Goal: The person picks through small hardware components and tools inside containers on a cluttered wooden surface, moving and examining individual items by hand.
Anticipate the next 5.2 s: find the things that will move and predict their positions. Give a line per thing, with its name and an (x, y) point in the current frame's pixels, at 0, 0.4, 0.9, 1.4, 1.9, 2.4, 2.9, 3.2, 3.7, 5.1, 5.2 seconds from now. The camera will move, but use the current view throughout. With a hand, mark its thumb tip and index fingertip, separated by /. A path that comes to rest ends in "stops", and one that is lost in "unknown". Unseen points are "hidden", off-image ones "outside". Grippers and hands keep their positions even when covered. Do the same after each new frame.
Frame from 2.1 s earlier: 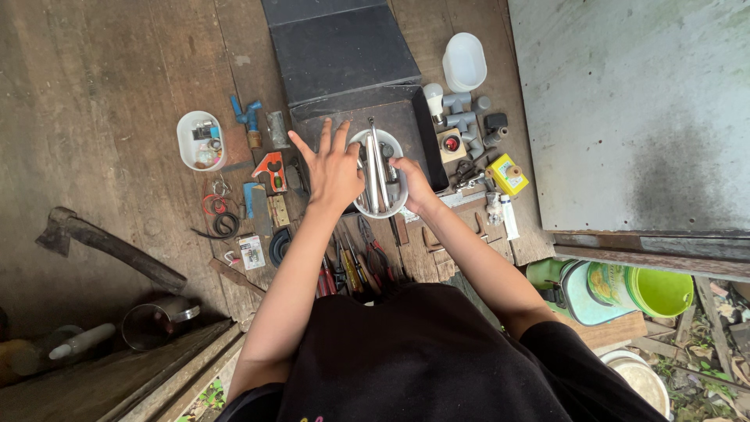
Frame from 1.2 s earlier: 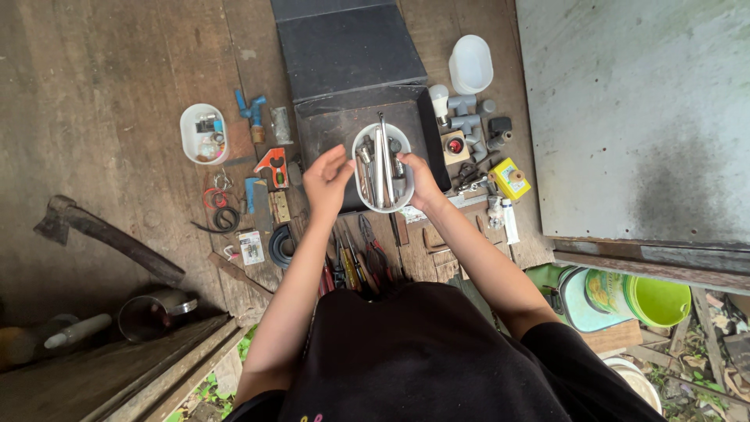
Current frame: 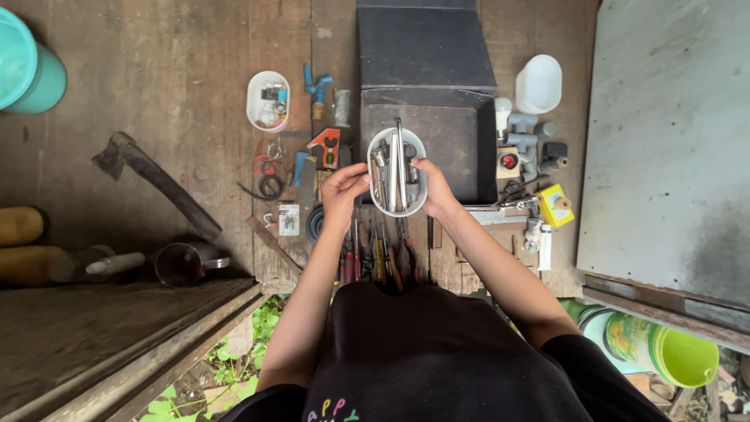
white oval tub of metal tools: (397, 172) (384, 175) (383, 176) (381, 177) (384, 176) (393, 174) (408, 173) (404, 179) (402, 192) (431, 221) (430, 221)
left hand: (367, 177)/(364, 165) (353, 183)/(350, 169) (353, 187)/(349, 171) (350, 187)/(347, 172) (346, 188)/(343, 175) (332, 190)/(328, 183) (297, 219)/(292, 213) (293, 226)/(289, 219) (290, 241)/(287, 235) (283, 183)/(282, 177) (287, 186)/(281, 179)
right hand: (416, 159)/(403, 159) (401, 163)/(389, 163) (398, 165)/(387, 165) (397, 165)/(385, 164) (398, 167)/(392, 166) (409, 165)/(400, 164) (423, 165)/(412, 165) (420, 171)/(408, 170) (419, 185)/(407, 182) (448, 214)/(438, 212) (447, 216)/(437, 213)

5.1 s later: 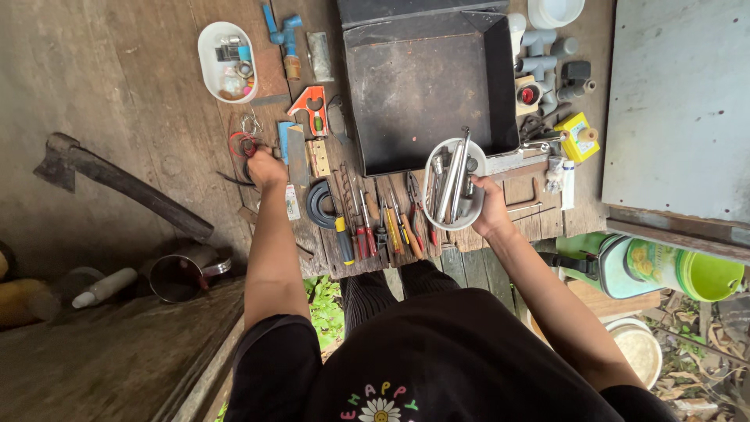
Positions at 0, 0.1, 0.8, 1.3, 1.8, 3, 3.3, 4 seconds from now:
white oval tub of metal tools: (454, 184) (453, 184) (451, 185) (451, 186) (451, 194) (459, 200) (458, 201) (480, 182)
short metal socket: hidden hidden hidden (431, 194) (445, 214) hidden hidden hidden
left hand: (273, 156)/(269, 149) (278, 158)/(270, 152) (274, 143)/(261, 143) (431, 201)/(419, 195) (446, 217)/(437, 220) (434, 216)/(420, 183) (434, 211)/(430, 184) (453, 189)/(451, 162)
right hand: (474, 176)/(460, 171) (473, 178)/(459, 173) (472, 182)/(459, 173) (475, 182)/(460, 175) (477, 191)/(463, 182) (482, 195)/(463, 184) (483, 197)/(464, 185) (523, 176)/(490, 166)

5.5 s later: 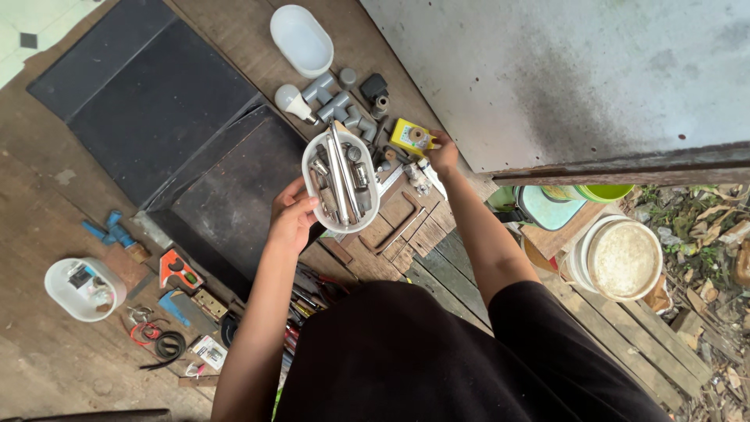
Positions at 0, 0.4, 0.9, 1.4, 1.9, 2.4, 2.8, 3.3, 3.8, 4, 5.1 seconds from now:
white oval tub of metal tools: (340, 181) (346, 172) (347, 178) (326, 218) (302, 254) (285, 272) (281, 280) (270, 289) (264, 298) (258, 303) (248, 291)
small tan spool: (417, 135) (419, 138) (417, 136) (355, 181) (281, 255) (256, 279) (254, 291) (254, 283) (249, 292) (243, 295) (234, 284)
left hand: (314, 201)/(314, 174) (321, 190)/(320, 164) (319, 198)/(319, 169) (300, 241)/(295, 213) (279, 280)/(274, 253) (263, 299)/(258, 273) (263, 309)/(256, 283) (253, 323)/(245, 295) (251, 327)/(240, 302) (239, 322)/(237, 304) (259, 341)/(251, 334)
right hand: (423, 150)/(430, 127) (415, 146)/(417, 128) (412, 142)/(423, 122) (355, 203)/(349, 174) (285, 282)/(271, 264) (263, 302)/(241, 295) (263, 316)/(236, 304) (268, 280)/(258, 247) (288, 298)/(253, 264) (284, 298)/(249, 265) (275, 290)/(238, 260)

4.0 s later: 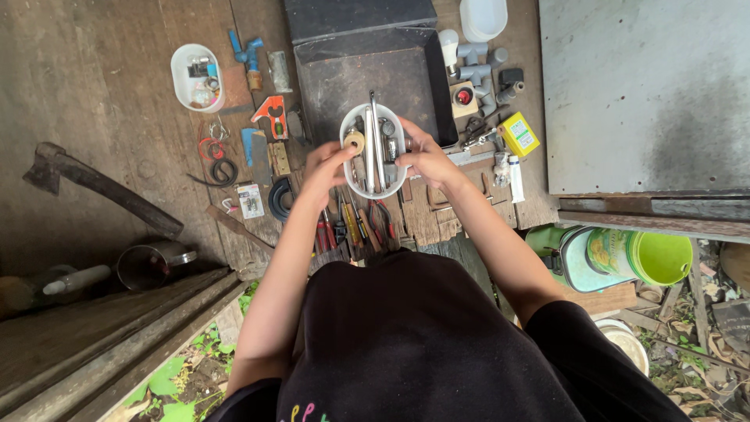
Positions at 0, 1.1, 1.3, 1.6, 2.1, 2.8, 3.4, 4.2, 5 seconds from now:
white oval tub of metal tools: (373, 151) (367, 139) (364, 135) (359, 134) (347, 144) (358, 143) (351, 148) (368, 139) (366, 113)
small tan spool: (354, 143) (347, 132) (346, 127) (341, 126) (330, 135) (344, 133) (335, 140) (351, 129) (352, 103)
small white and pink plastic piece: (229, 205) (229, 205) (229, 205) (229, 205) (229, 205) (233, 203) (235, 165) (226, 133) (208, 101)
left hand: (352, 151)/(350, 143) (320, 197)/(313, 188) (299, 211)/(294, 205) (268, 216)/(264, 211) (237, 214)/(232, 209) (232, 205)/(227, 206) (226, 167)/(225, 170) (228, 132)/(222, 133) (211, 101)/(199, 104)
right hand: (398, 161)/(390, 117) (391, 153)/(380, 110) (390, 148)/(377, 105) (384, 148)/(369, 106) (372, 157)/(355, 118) (382, 159)/(369, 119) (376, 164)/(363, 123) (389, 154)/(379, 112) (386, 123)/(374, 93)

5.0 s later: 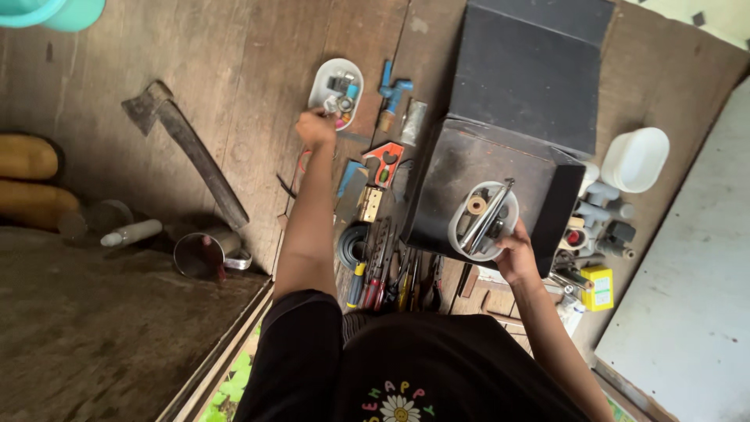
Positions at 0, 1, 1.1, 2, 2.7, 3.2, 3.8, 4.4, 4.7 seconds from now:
white oval tub of metal tools: (484, 222) (481, 215) (482, 215) (461, 223) (433, 226) stops
white oval tub of small colorful parts: (335, 94) (336, 99) (336, 100) (329, 145) (305, 204) (301, 218) (302, 227) (323, 225) (364, 233)
small tan spool: (476, 205) (474, 199) (473, 199) (452, 211) (422, 214) stops
small white and pink plastic piece: (332, 107) (335, 109) (336, 110) (330, 154) (306, 211) (304, 224) (305, 234) (323, 232) (363, 238)
left hand: (337, 113)/(325, 109) (317, 118)/(311, 116) (317, 119)/(311, 118) (317, 171)/(308, 168) (289, 229)/(283, 227) (286, 244)/(283, 242) (289, 251)/(283, 250) (307, 249)/(298, 250) (342, 257)/(332, 255)
right hand: (501, 246)/(502, 207) (496, 238)/(496, 202) (496, 237)/(497, 201) (475, 244)/(481, 205) (448, 240)/(450, 207) (442, 242)/(448, 216) (440, 244)/(452, 223) (473, 263)/(468, 256) (489, 298)/(484, 288)

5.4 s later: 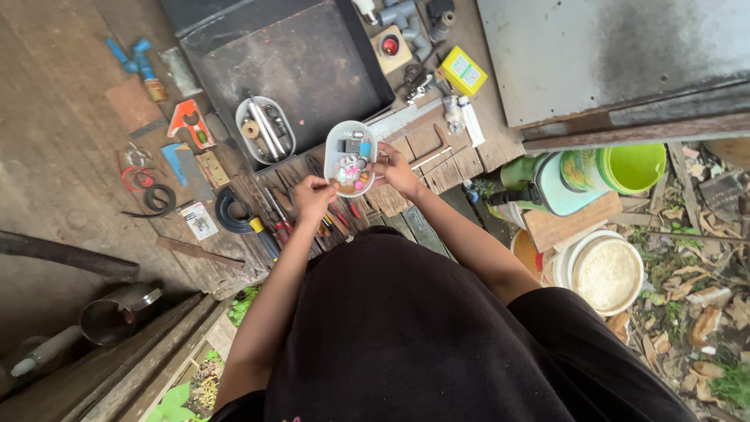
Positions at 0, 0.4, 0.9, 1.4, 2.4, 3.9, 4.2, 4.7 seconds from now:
white oval tub of small colorful parts: (350, 158) (384, 168) (413, 158) (411, 146) stops
small white and pink plastic piece: (349, 169) (382, 177) (408, 165) (405, 152) stops
small metal fitting: hidden hidden hidden hidden hidden (446, 87) (438, 76) (435, 74)
left hand: (335, 184)/(328, 185) (311, 172)/(307, 164) (291, 174)/(289, 153) (289, 176)/(288, 152) (289, 173)/(290, 150) (287, 170)/(288, 147) (284, 165)/(287, 145) (282, 164)/(284, 145)
right hand: (370, 166)/(372, 145) (402, 176)/(404, 158) (426, 172)/(431, 160) (417, 161)/(427, 153) (451, 158)/(448, 156) (450, 92)/(449, 79) (440, 88)/(439, 64) (438, 85)/(433, 70)

